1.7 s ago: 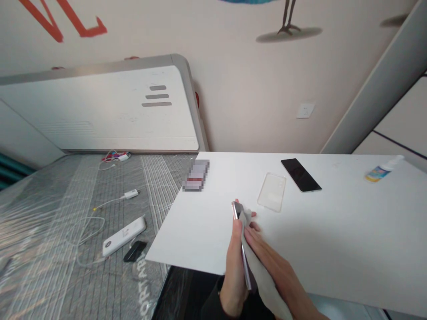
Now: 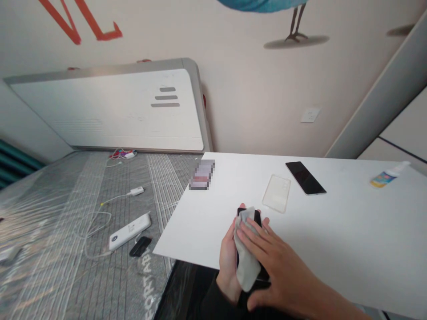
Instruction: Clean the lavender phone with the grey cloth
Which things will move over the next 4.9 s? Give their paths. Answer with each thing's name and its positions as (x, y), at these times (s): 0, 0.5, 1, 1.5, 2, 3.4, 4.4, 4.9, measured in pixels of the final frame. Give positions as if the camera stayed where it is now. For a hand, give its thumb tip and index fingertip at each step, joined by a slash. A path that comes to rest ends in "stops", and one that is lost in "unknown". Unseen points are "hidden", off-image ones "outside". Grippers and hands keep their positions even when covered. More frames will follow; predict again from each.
lavender smartphone: (252, 247) (254, 241) (252, 240) (253, 242) (253, 241) (255, 236) (253, 241) (252, 237)
grey cloth: (246, 249) (252, 228) (250, 230) (252, 235) (254, 257) (256, 233) (249, 249) (252, 219)
left hand: (239, 217)/(247, 207) (241, 215)/(253, 207) (241, 216)/(251, 206) (243, 215)/(256, 207) (239, 216)/(251, 207) (234, 214)/(251, 205) stops
right hand: (248, 303)/(240, 231) (268, 215)/(254, 201) (276, 191)/(271, 190) (244, 227)/(239, 199) (253, 252)/(235, 229) (252, 248)/(241, 220) (250, 246)/(234, 224) (251, 231)/(237, 212)

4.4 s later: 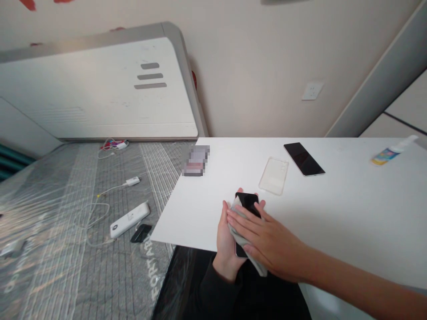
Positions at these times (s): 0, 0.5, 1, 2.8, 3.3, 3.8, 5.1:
grey cloth: (244, 233) (247, 204) (242, 226) hidden (266, 218) (284, 210) (253, 207)
right hand: (245, 229)/(229, 210) (246, 216)/(232, 198) (247, 228)/(231, 208) unknown

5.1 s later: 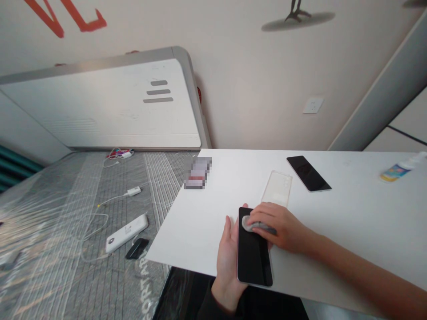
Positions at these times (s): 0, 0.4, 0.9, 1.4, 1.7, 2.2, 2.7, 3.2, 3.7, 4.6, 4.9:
grey cloth: (257, 226) (249, 259) (249, 230) (249, 230) (245, 242) (247, 264) (251, 272) (247, 261) (242, 249) (245, 240) (244, 259)
right hand: (254, 233)/(247, 229) (253, 252)/(247, 249) (255, 237)/(245, 233) (257, 233)/(245, 230) (253, 234)/(242, 231) (259, 252)/(245, 247) (263, 260)/(250, 255) (260, 249)/(247, 246) (252, 247)/(242, 238) (251, 238)/(243, 235) (255, 245)/(243, 241)

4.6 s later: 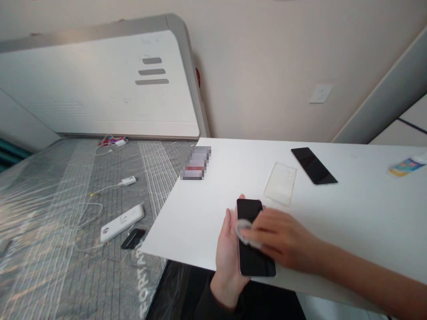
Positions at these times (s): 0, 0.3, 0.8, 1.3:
lavender smartphone: (253, 236) (253, 236) (251, 230) (255, 201)
grey cloth: (247, 233) (245, 252) (250, 246) (278, 192)
left hand: (231, 207)/(245, 195) (232, 207)/(245, 195) (231, 207)/(245, 195) (262, 211)/(253, 200)
right hand: (253, 232)/(244, 227) (257, 238)/(244, 233) (265, 251)/(250, 246) (272, 191)/(261, 192)

